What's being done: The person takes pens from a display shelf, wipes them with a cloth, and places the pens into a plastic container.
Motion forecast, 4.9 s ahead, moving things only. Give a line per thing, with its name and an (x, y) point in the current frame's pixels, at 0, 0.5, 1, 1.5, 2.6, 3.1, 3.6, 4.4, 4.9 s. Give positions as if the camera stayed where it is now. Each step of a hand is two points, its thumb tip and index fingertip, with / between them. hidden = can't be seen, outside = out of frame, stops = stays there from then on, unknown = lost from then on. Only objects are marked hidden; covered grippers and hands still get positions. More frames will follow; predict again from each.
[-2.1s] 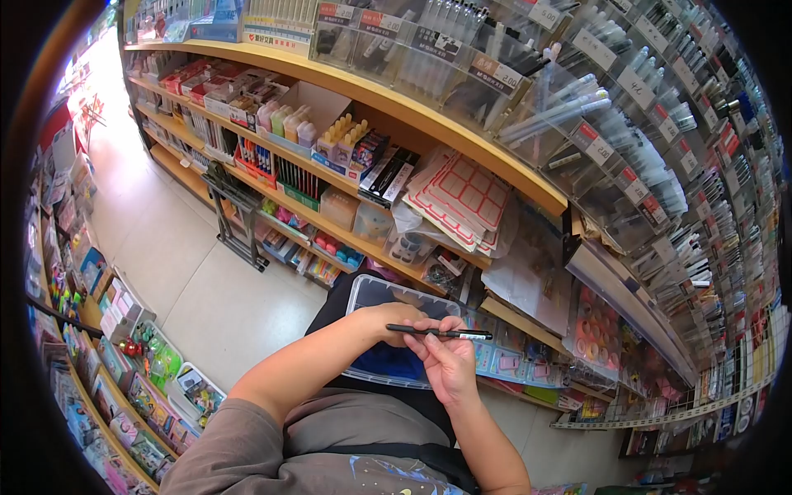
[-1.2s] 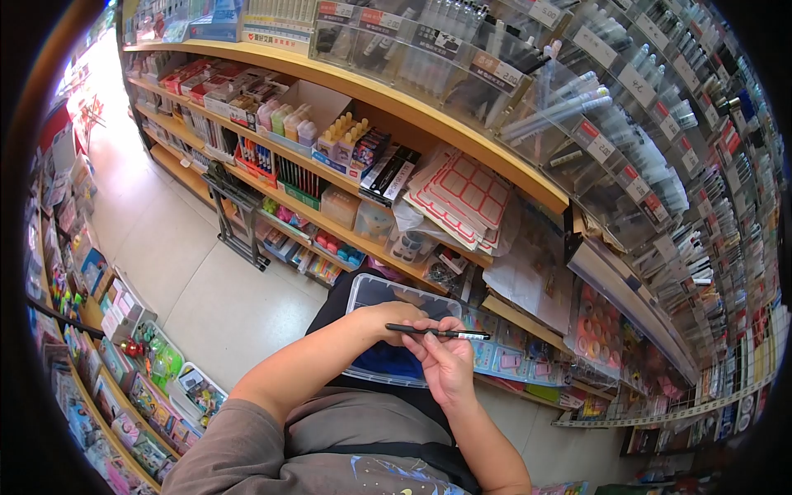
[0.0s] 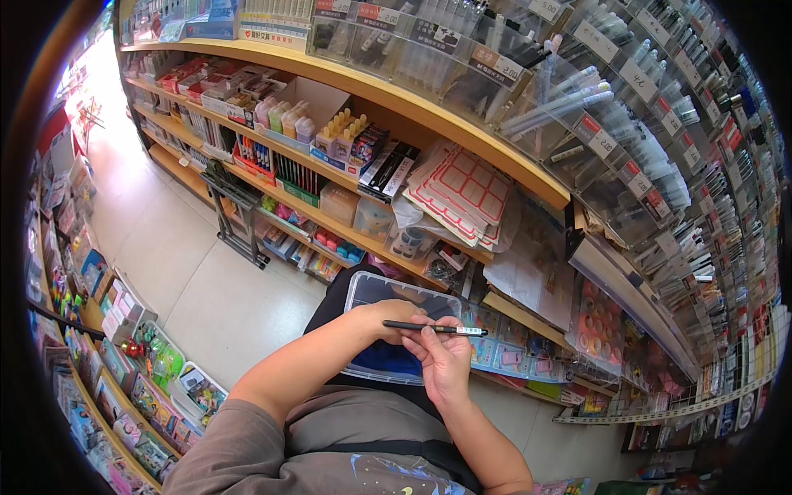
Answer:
left hand: (402, 342)/(421, 325) (411, 339)/(417, 332) (414, 338)/(418, 330) (413, 340)/(418, 328) (419, 337)/(419, 333) (413, 340)/(419, 332) stops

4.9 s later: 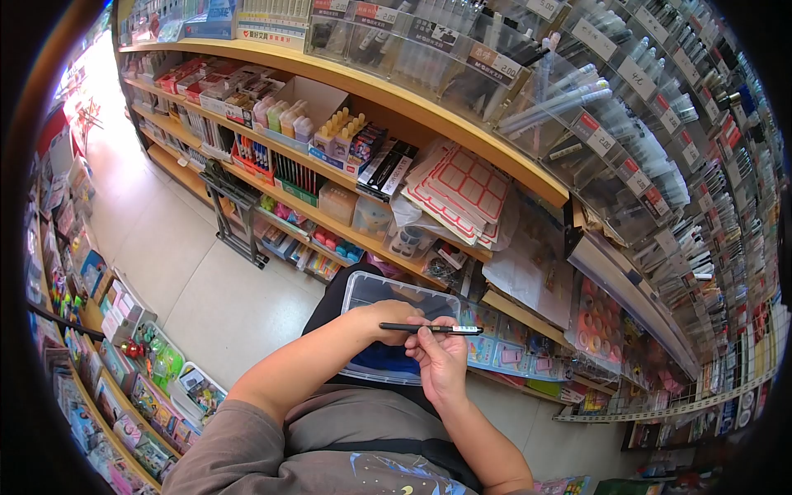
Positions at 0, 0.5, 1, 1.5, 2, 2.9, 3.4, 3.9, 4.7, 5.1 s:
black pen with white label: (437, 326) (442, 324) (448, 322) (673, 252) (744, 127) (722, 129) hidden hidden hidden hidden
blue cloth: (385, 359) (385, 359) (385, 359) (385, 359) (385, 359) (385, 359) (385, 359) (385, 359) (407, 322) (410, 321)
left hand: (413, 340)/(420, 326) (414, 341)/(420, 327) (415, 339)/(420, 329) (419, 345)/(414, 324) (415, 347)/(411, 326) (417, 348)/(414, 327) (447, 325)/(446, 311) (458, 329)/(463, 314) (423, 248)/(428, 252) (419, 248)/(424, 251)

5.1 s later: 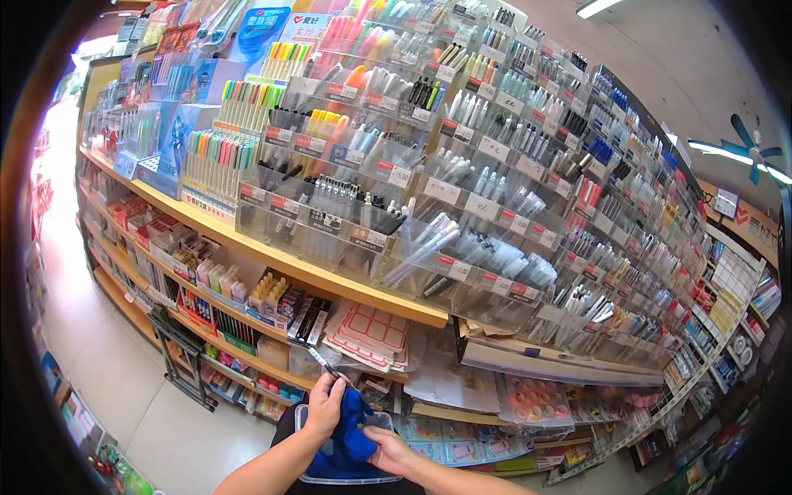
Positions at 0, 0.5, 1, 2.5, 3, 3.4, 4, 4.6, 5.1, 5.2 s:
black pen with white label: (330, 370) (340, 375) (348, 380) (352, 381) (347, 383) (351, 384) (351, 385) (346, 385) (339, 385) (339, 385)
blue cloth: (350, 434) (439, 400) (574, 262) (552, 269) (546, 279) (539, 270) (487, 243) (470, 227) (448, 243) (470, 245)
left hand: (343, 381)/(347, 382) (345, 380)/(348, 385) (354, 385)/(356, 388) (360, 388)/(355, 396) (355, 390)/(350, 399) (358, 391)/(354, 399) (358, 393)/(354, 401) (355, 393)/(350, 402) (347, 393)/(342, 402) (346, 392)/(342, 401)
right hand: (362, 434)/(353, 431) (458, 373)/(429, 377) (581, 208)/(584, 208) (551, 246)/(544, 236) (527, 267)/(529, 264) (514, 257)/(522, 251) (443, 232)/(462, 226) (427, 216)/(443, 202) (450, 218)/(445, 199) (475, 222)/(471, 209)

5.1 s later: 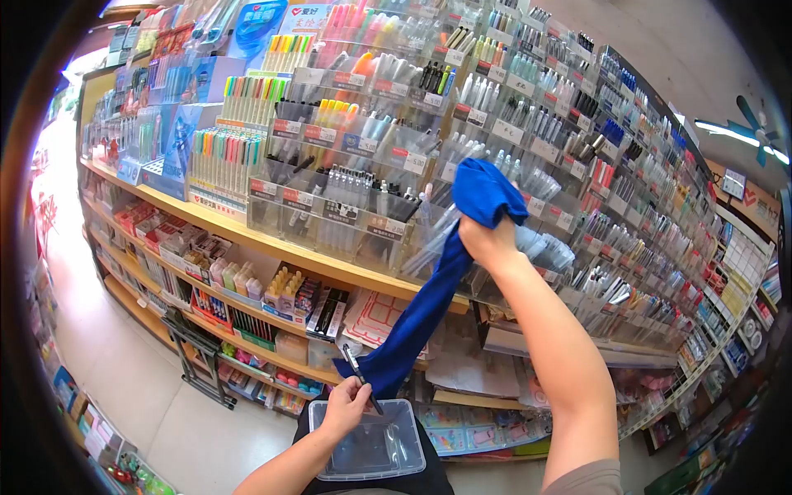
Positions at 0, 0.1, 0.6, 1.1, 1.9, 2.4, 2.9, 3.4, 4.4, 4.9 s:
black pen with white label: (361, 377) (361, 377) (379, 380) (374, 380) (376, 379) (355, 366) (384, 380) (412, 394) (397, 383) (404, 383)
blue cloth: (468, 229) (489, 229) (469, 225) (493, 253) (568, 228) (386, 419) (396, 444) stops
left hand: (369, 385)/(366, 394) (369, 384)/(365, 393) (387, 387)/(381, 396) (381, 386)/(377, 396) (382, 381)/(377, 391) (369, 377)/(367, 387) (404, 416)/(401, 408) (404, 404)/(400, 399) (394, 392)/(392, 389) (396, 395)/(394, 390)
right hand: (468, 203)/(463, 185) (494, 207)/(489, 193) (442, 219)/(451, 207) (494, 232)/(504, 228) (563, 199)/(575, 195) (411, 446)/(421, 433) (330, 489)/(322, 456) outside outside/(406, 482) (414, 370)/(416, 371)

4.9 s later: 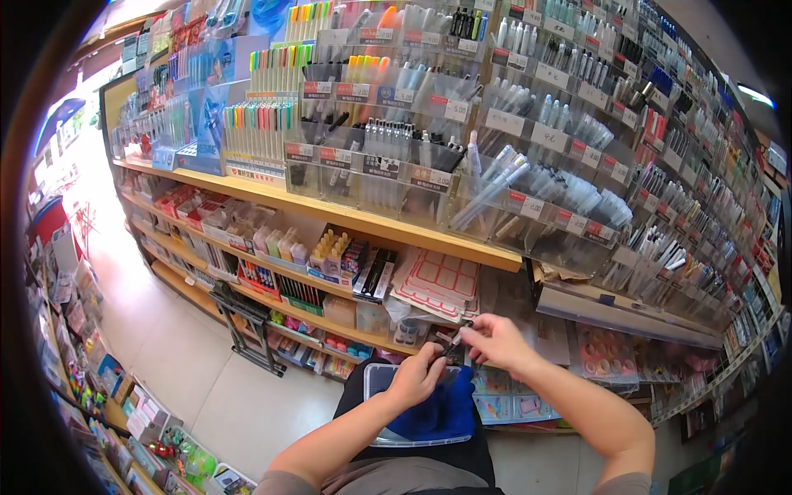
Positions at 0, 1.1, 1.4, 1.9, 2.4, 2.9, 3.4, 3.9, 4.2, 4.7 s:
black pen with white label: (450, 346) (643, 134) (633, 146) (633, 151) hidden hidden hidden hidden hidden hidden
right hand: (461, 333)/(464, 334) (644, 120)/(646, 117) (634, 132)/(630, 141) (632, 129)/(636, 143) (584, 111)/(608, 121) (573, 108)/(600, 115) (552, 101)/(592, 112) (564, 107)/(605, 111) (559, 106)/(604, 110) (577, 110)/(597, 111)

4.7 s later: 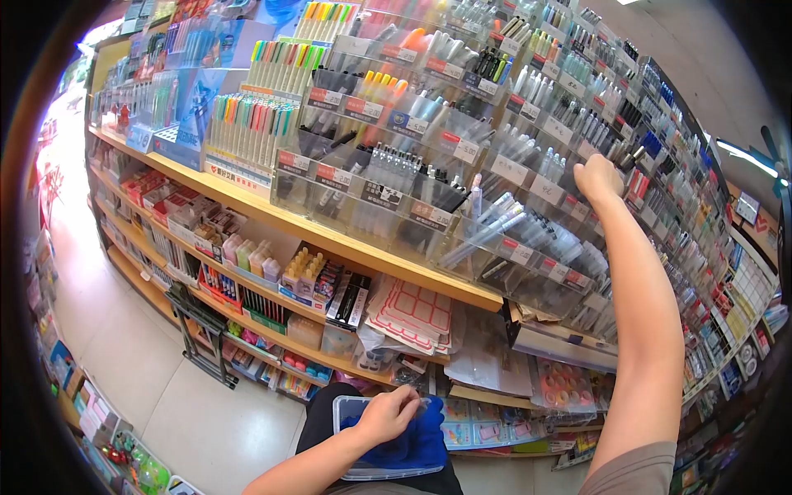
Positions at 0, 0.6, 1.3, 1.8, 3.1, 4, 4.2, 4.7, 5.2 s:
blue cloth: (410, 443) (410, 443) (410, 443) (410, 443) (410, 443) (410, 443) (412, 433) (420, 428) (420, 428)
bunch of clear black pens: hidden hidden (593, 185) (601, 171) (421, 397) (404, 381) (402, 387) (390, 397) (392, 402)
right hand: (575, 166)/(591, 169) (585, 175)/(597, 179) (588, 167)/(597, 174) (595, 159)/(600, 160) (426, 362)/(427, 356) (408, 419)/(411, 411) (427, 401)/(428, 396) (383, 420)/(384, 422) (397, 408)/(396, 412)

